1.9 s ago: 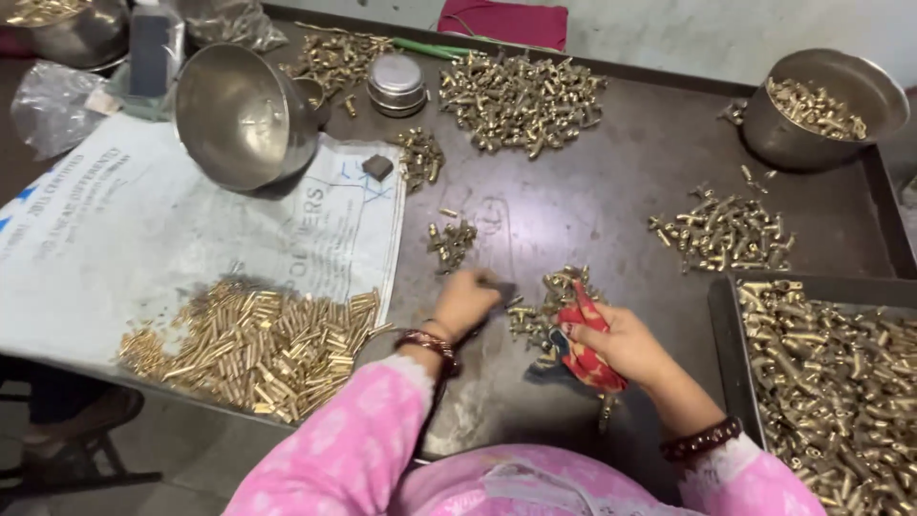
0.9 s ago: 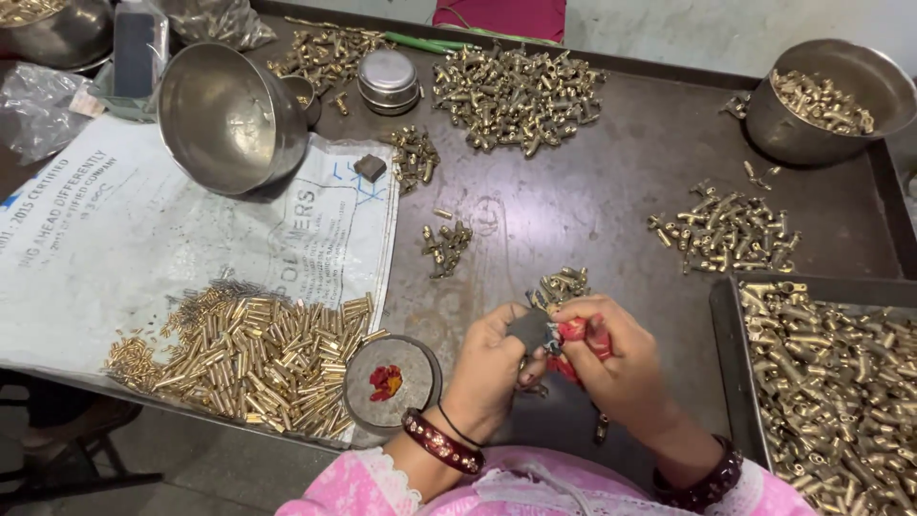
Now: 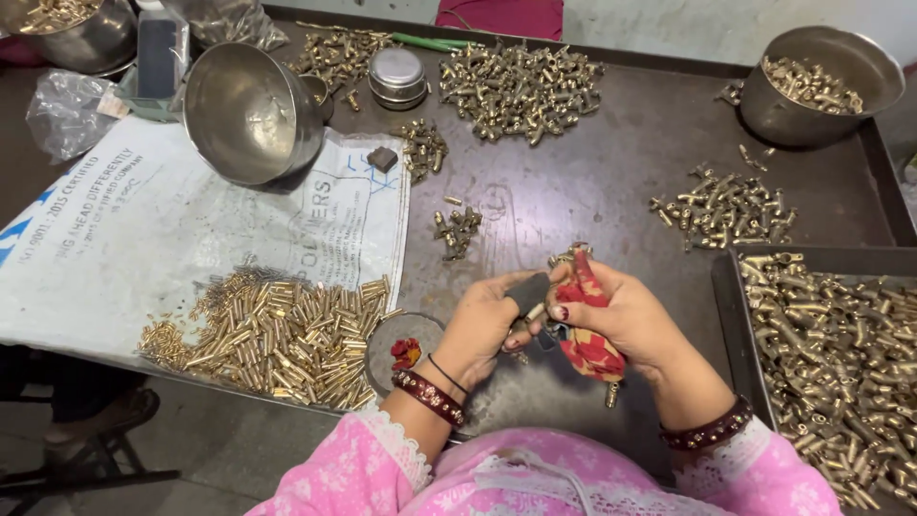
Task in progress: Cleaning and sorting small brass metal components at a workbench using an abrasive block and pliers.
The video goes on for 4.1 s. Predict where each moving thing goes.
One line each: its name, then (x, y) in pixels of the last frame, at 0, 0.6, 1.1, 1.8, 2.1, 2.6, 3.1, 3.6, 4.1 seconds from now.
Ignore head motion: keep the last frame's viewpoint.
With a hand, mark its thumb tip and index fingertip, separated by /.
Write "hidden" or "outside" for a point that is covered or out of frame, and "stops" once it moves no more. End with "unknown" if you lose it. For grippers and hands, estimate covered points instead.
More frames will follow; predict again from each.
pliers wrapped in red cloth: (585, 330) (565, 336) (561, 343) (558, 334) (609, 372) (626, 431) (636, 453) (665, 481) (631, 419)
small brass fitting: (533, 314) (522, 297) (510, 324) (516, 302) (451, 205) hidden hidden hidden hidden
small brass fitting: hidden hidden hidden hidden hidden hidden hidden (509, 265) (464, 315)
left hand: (533, 294)/(552, 280) (473, 225)/(492, 217) (510, 242)/(528, 220) (483, 292)/(501, 275) (439, 201)/(444, 188) (545, 271)/(563, 263) (540, 282)/(546, 266) (489, 280)/(501, 263) (442, 339)/(450, 310)
right hand: (560, 308)/(553, 285) (561, 299)/(556, 291) (538, 337)/(538, 322) (544, 318)/(540, 299) (599, 339)/(593, 327) (631, 433)/(605, 393) (643, 478)/(621, 416) (663, 485)/(647, 440) (612, 409)/(598, 379)

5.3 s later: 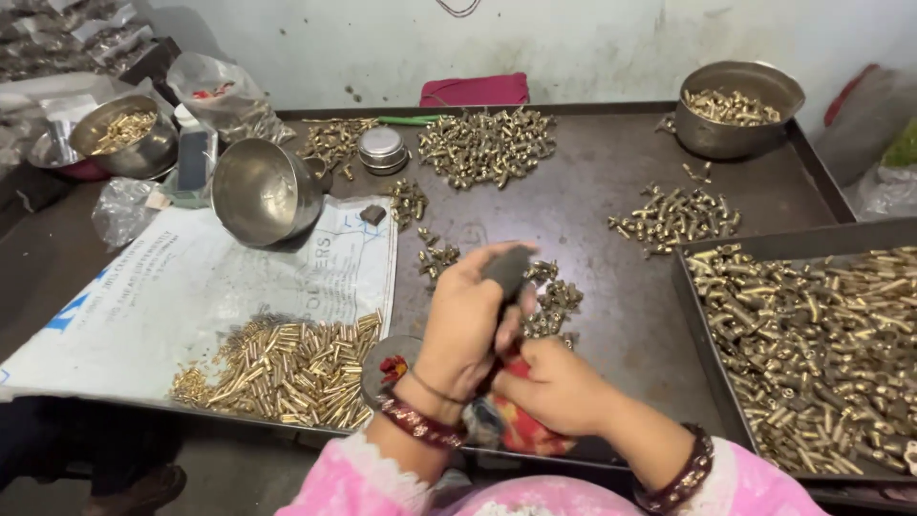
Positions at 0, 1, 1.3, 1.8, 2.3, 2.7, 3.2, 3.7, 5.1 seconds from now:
pliers wrapped in red cloth: (521, 416) (561, 440) (521, 366) (583, 356) (582, 380) (542, 330) (591, 368) (570, 399) (485, 308)
small brass fitting: hidden hidden hidden hidden hidden (524, 326) (538, 349) (527, 387) hidden
left hand: (509, 274)/(531, 250) (540, 274)/(582, 275) (469, 301)/(485, 277) (401, 315)/(411, 309) (480, 323)/(478, 305) (511, 324)/(516, 329) (517, 349)/(518, 353) (519, 358)/(533, 330) (461, 302)/(483, 296)
right hand: (505, 377)/(513, 371) (510, 367)/(499, 341) (501, 347)/(501, 356) (563, 347)/(557, 354) (567, 364)/(567, 371) (547, 324)/(536, 306) (586, 342)/(577, 337) (539, 384)/(528, 370) (474, 321)/(472, 293)

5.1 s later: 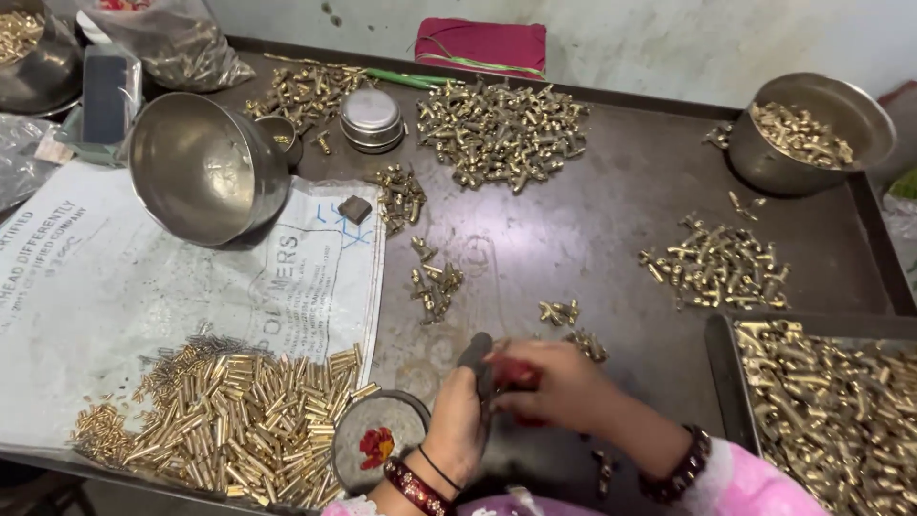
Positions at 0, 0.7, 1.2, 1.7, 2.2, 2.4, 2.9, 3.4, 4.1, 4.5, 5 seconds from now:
pliers wrapped in red cloth: (516, 384) (670, 424) outside outside outside outside outside outside outside outside (594, 514)
small brass fitting: hidden hidden (529, 326) (454, 422) outside outside outside (473, 487) outside (586, 515) (582, 455)
left hand: (477, 357)/(503, 346) (524, 328)/(536, 309) (527, 336)/(524, 319) (445, 441)/(447, 409) outside outside outside (494, 444)/(544, 412) outside/(677, 462) (674, 483)/(695, 467) (561, 455)/(587, 426)
right hand: (501, 401)/(499, 360) (655, 392)/(641, 386) outside/(681, 495) outside/(657, 503) outside outside outside outside/(484, 514) outside outside (573, 480)/(560, 473)

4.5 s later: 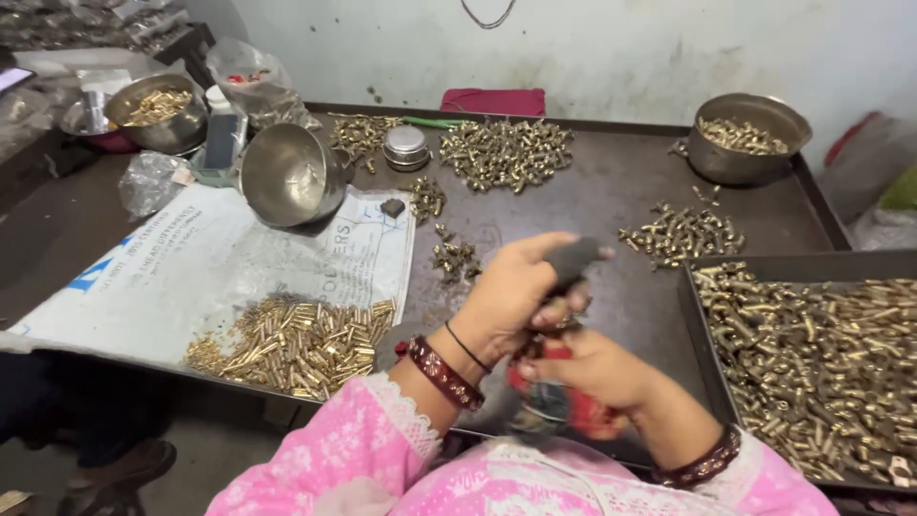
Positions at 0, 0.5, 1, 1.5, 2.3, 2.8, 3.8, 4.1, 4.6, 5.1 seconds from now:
pliers wrapped in red cloth: (559, 393) (553, 368) (562, 370) (568, 384) (581, 341) (631, 360) (566, 356) (553, 321) (581, 337) (582, 370)
small brass fitting: hidden hidden hidden hidden (557, 326) (582, 316) (535, 331) hidden hidden hidden
left hand: (564, 249)/(582, 250) (512, 280)/(531, 267) (446, 308)/(457, 291) (474, 322)/(467, 307) (544, 337)/(548, 334) (556, 319)/(561, 317) (508, 303)/(529, 296) (524, 309)/(534, 298) (423, 242)/(423, 230) (533, 273)/(538, 265)
right hand: (531, 361)/(529, 359) (536, 341)/(528, 342) (543, 354)/(538, 355) (558, 370)/(549, 371) (586, 337)/(577, 311) (626, 337)/(618, 323) (552, 344)/(552, 333) (536, 326)/(545, 306) (567, 331)/(570, 322) (568, 358)/(569, 357)

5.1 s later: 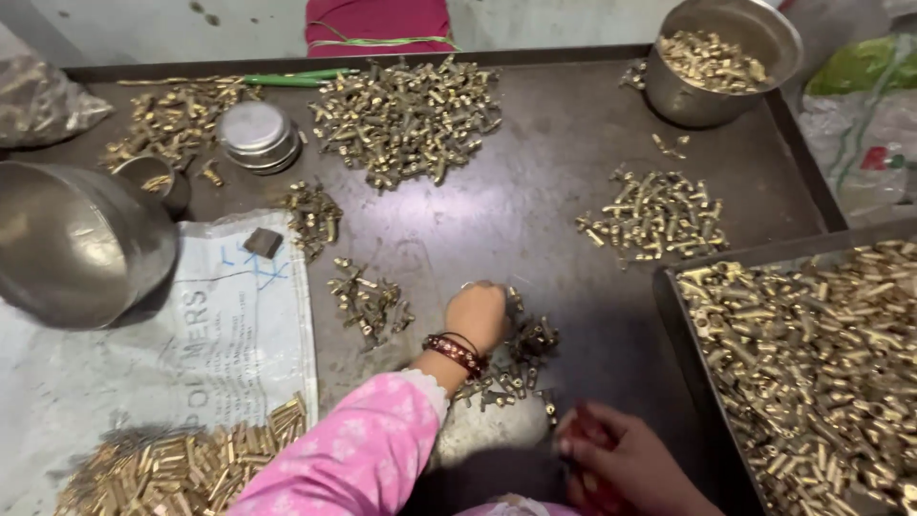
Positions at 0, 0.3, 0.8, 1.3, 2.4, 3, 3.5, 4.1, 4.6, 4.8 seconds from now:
pliers wrapped in red cloth: (587, 459) (611, 482) (625, 492) outside outside outside (590, 505) (604, 483) (650, 413) (646, 433)
small brass fitting: hidden (462, 318) (383, 449) outside hidden (563, 514) (562, 492) hidden hidden hidden
left hand: (497, 312)/(500, 297) (441, 341)/(458, 314) (404, 478)/(408, 443) outside (582, 459)/(623, 413) (585, 449)/(633, 407) (605, 481)/(652, 441) outside/(362, 486) (404, 343)/(416, 342) (476, 339)/(472, 330)
right hand: (568, 446)/(566, 436) (603, 507)/(581, 457) (611, 497)/(582, 448) outside outside outside outside/(558, 498) (577, 467)/(553, 456) (632, 399)/(613, 371) (637, 423)/(620, 398)

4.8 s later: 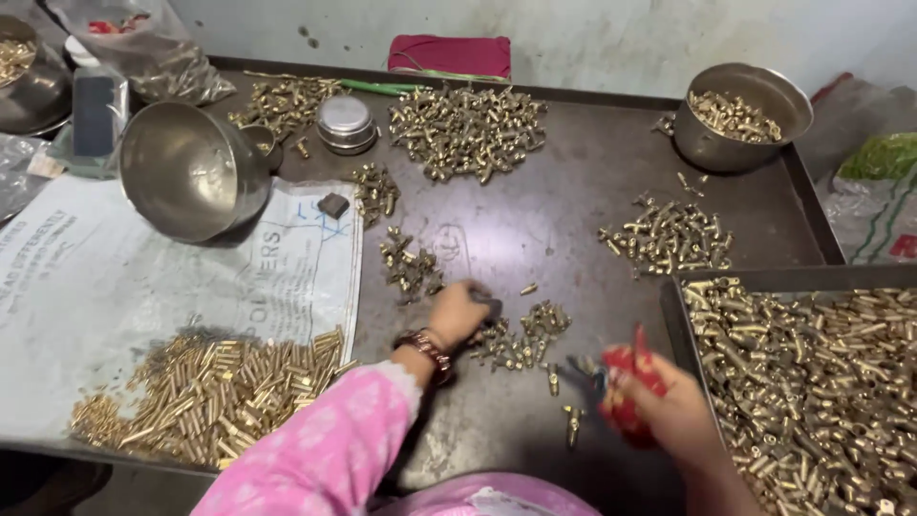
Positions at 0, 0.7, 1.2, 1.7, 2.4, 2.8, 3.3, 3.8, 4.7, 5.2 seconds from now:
pliers wrapped in red cloth: (628, 387) (636, 355) (590, 408) (665, 410) (577, 390) (563, 390) (568, 423) (591, 397) (614, 444) (670, 480)
small brass fitting: hidden hidden hidden hidden (520, 359) (513, 354) (530, 412) (536, 363) hidden hidden
left hand: (494, 303)/(491, 298) (557, 307)/(567, 299) (552, 394)/(561, 385) (597, 431)/(586, 417) (499, 319)/(510, 311) (487, 319)/(505, 301) (533, 359)/(556, 364) (518, 381)/(537, 347) (495, 320)/(509, 314) (430, 347)/(433, 318)
right hand: (621, 376)/(610, 357) (628, 345)/(635, 325) (590, 403)/(583, 372) (653, 381)/(637, 363) (559, 371)/(546, 353) (550, 374)/(545, 353) (546, 415)/(553, 397) (584, 372)/(579, 347) (601, 439)/(587, 418) (685, 457)/(659, 429)

